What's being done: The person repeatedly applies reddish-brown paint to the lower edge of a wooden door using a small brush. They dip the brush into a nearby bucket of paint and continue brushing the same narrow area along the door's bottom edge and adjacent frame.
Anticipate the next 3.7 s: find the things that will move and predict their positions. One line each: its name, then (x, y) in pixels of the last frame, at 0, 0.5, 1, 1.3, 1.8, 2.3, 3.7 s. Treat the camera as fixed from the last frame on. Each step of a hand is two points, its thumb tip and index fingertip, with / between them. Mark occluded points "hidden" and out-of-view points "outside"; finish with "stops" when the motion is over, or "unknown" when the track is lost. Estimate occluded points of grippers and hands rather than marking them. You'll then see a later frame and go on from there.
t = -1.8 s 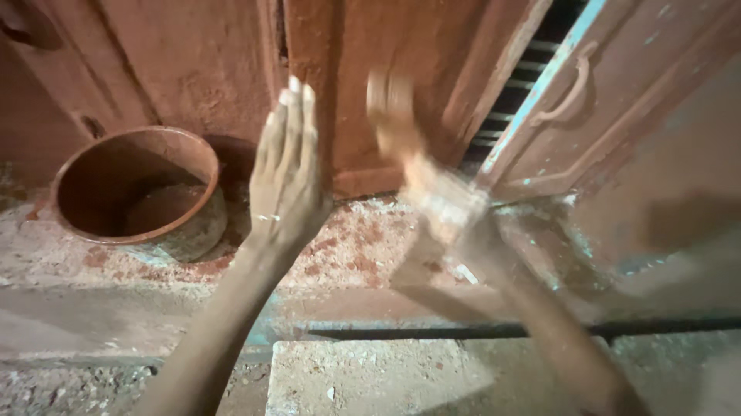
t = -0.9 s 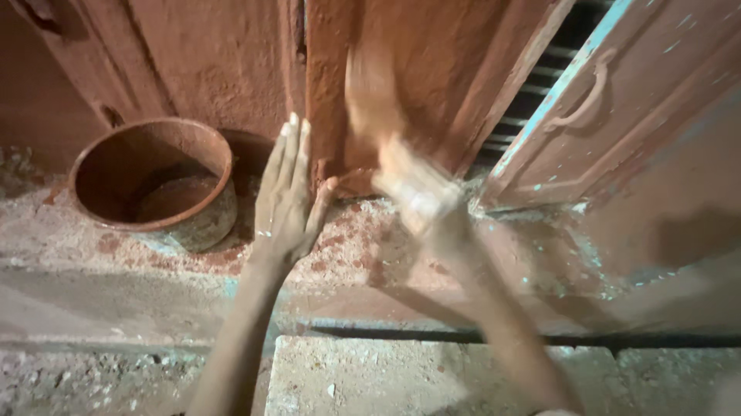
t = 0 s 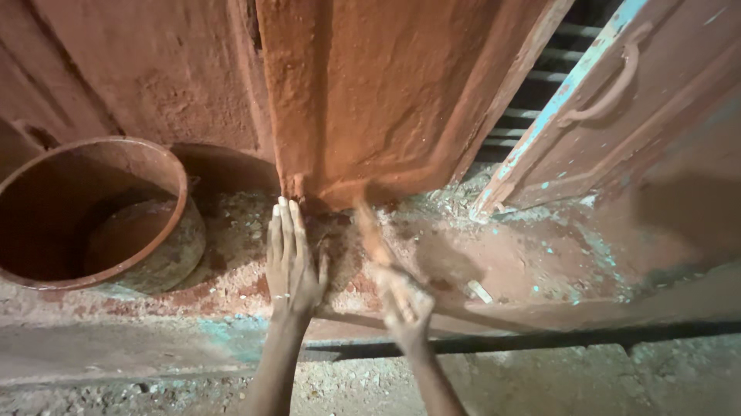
wooden-handled paintbrush: (377, 248) (455, 236) (561, 52) (428, 230) (462, 117) (533, 90) outside
left hand: (324, 242)/(291, 201) (322, 244)/(295, 201) (393, 219)/(389, 180) (373, 215)/(367, 168) (361, 211)/(345, 153) (397, 187)/(400, 115) (285, 80)/outside
right hand: (378, 275)/(378, 268) (450, 274)/(455, 279) (555, 179)/(565, 169) (448, 277)/(438, 267) (474, 215)/(458, 201) (545, 140)/(527, 129) outside

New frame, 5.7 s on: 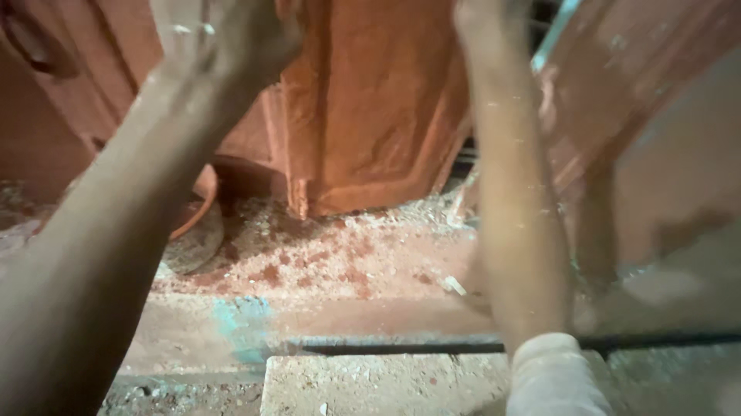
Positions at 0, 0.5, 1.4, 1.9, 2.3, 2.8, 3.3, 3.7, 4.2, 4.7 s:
wooden-handled paintbrush: hidden (352, 53) (371, 161) (348, 242) (445, 237) (428, 227) (353, 265) (379, 167) (347, 267) (367, 195)

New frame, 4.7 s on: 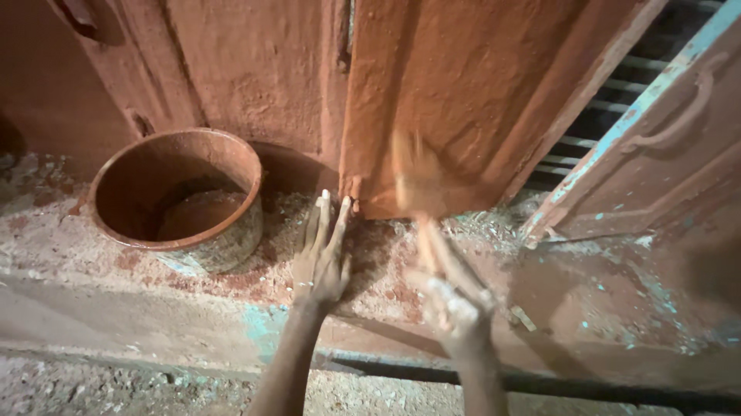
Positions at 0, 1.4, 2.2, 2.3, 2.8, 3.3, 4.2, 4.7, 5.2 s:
wooden-handled paintbrush: (421, 202) (484, 252) (419, 253) (376, 266) (474, 251) (459, 261) (406, 253) (502, 240) (399, 252)
left hand: (345, 254)/(344, 199) (341, 252)/(327, 195) (346, 253)/(327, 197) (346, 251)/(326, 197) (347, 249)/(326, 196) (350, 253)/(329, 196) (365, 261)/(363, 204) stops
right hand: (424, 284)/(408, 274) (467, 285)/(466, 281) (426, 295)/(426, 285) (404, 307)/(401, 298) (452, 284)/(459, 264) (436, 297)/(464, 268) (414, 296)/(403, 303) (499, 270)/(482, 269) (427, 295)/(414, 298)

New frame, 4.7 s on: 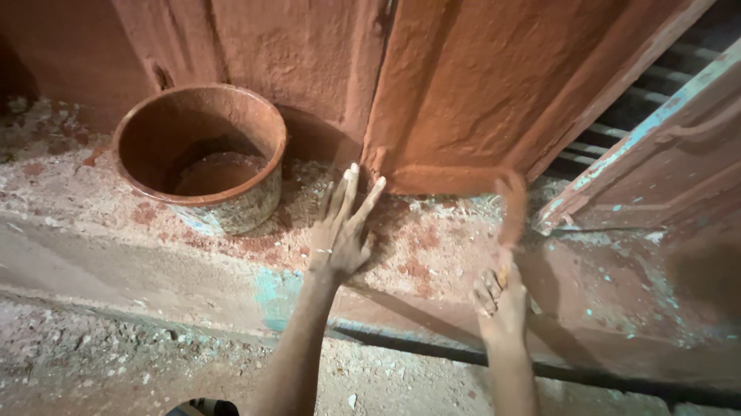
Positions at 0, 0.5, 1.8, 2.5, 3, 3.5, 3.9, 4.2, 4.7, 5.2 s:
wooden-handled paintbrush: (511, 225) (408, 230) (491, 223) (477, 220) (448, 249) (407, 250) (469, 151) (402, 231) (416, 214) (438, 235)
left hand: (374, 234)/(381, 177) (371, 233)/(379, 178) (369, 232)/(378, 178) (367, 232)/(380, 178) (369, 237)/(383, 181) (373, 240)/(385, 183) (371, 236)/(385, 181) (373, 235)/(386, 180) (376, 233)/(367, 172) (372, 237)/(361, 172)
right hand: (504, 255)/(488, 252) (432, 273)/(419, 276) (499, 242)/(487, 251) (488, 240)/(486, 262) (446, 274)/(432, 269) (414, 299)/(429, 262) (451, 227)/(485, 185) (418, 288)/(427, 237) (445, 266)/(447, 224) (427, 267)/(443, 243)

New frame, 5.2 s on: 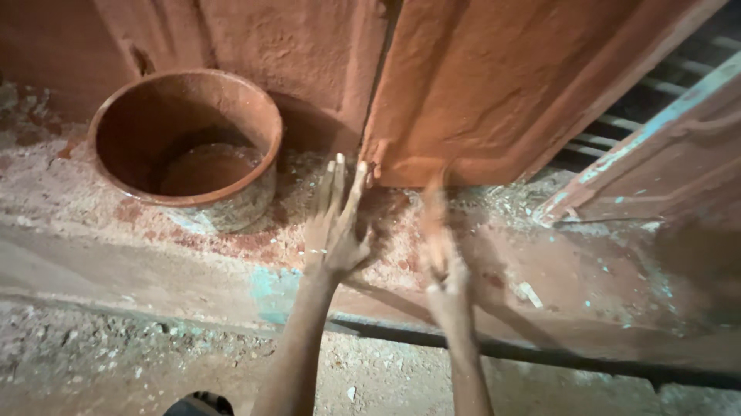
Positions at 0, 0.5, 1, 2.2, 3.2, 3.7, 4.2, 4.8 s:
wooden-handled paintbrush: (435, 225) (480, 228) (368, 220) (385, 161) (359, 233) (375, 196) (378, 206) (363, 207)
left hand: (369, 229)/(358, 162) (365, 219)/(338, 159) (332, 192)/(324, 202) (336, 188)/(308, 154) (327, 189)/(313, 160) (320, 189)/(310, 162) (328, 188)/(314, 162) (330, 188)/(322, 172)
right hand: (425, 258)/(441, 234) (465, 273)/(477, 246) (373, 271)/(374, 243) (359, 236)/(385, 193) (349, 276)/(351, 248) (384, 265)/(383, 232) (385, 269)/(388, 248) (391, 268)/(380, 245)

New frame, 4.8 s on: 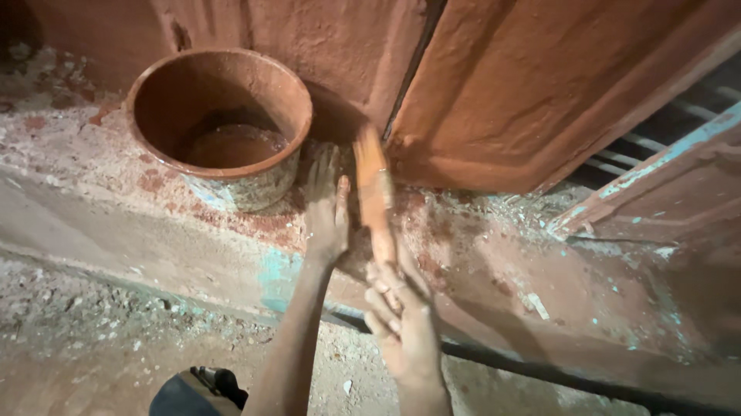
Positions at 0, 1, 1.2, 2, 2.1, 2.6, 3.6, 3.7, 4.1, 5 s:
wooden-handled paintbrush: (376, 202) (495, 232) (401, 230) (510, 219) (504, 221) (473, 210) (452, 233) (392, 225) (503, 233) (388, 222)
left hand: (345, 181)/(339, 164) (357, 182)/(340, 166) (357, 189)/(338, 165) (375, 201)/(355, 159) (386, 212)/(368, 161) (394, 220)/(378, 166) (388, 221)/(375, 164) (387, 222)/(374, 167) (394, 221)/(376, 165) (387, 225)/(374, 168)
right hand: (399, 265)/(390, 241) (472, 256)/(475, 241) (414, 286)/(423, 243) (488, 254)/(494, 240) (481, 255)/(497, 237) (477, 258)/(482, 230) (435, 261)/(453, 232) (406, 271)/(410, 237) (486, 259)/(501, 240) (399, 270)/(406, 236)

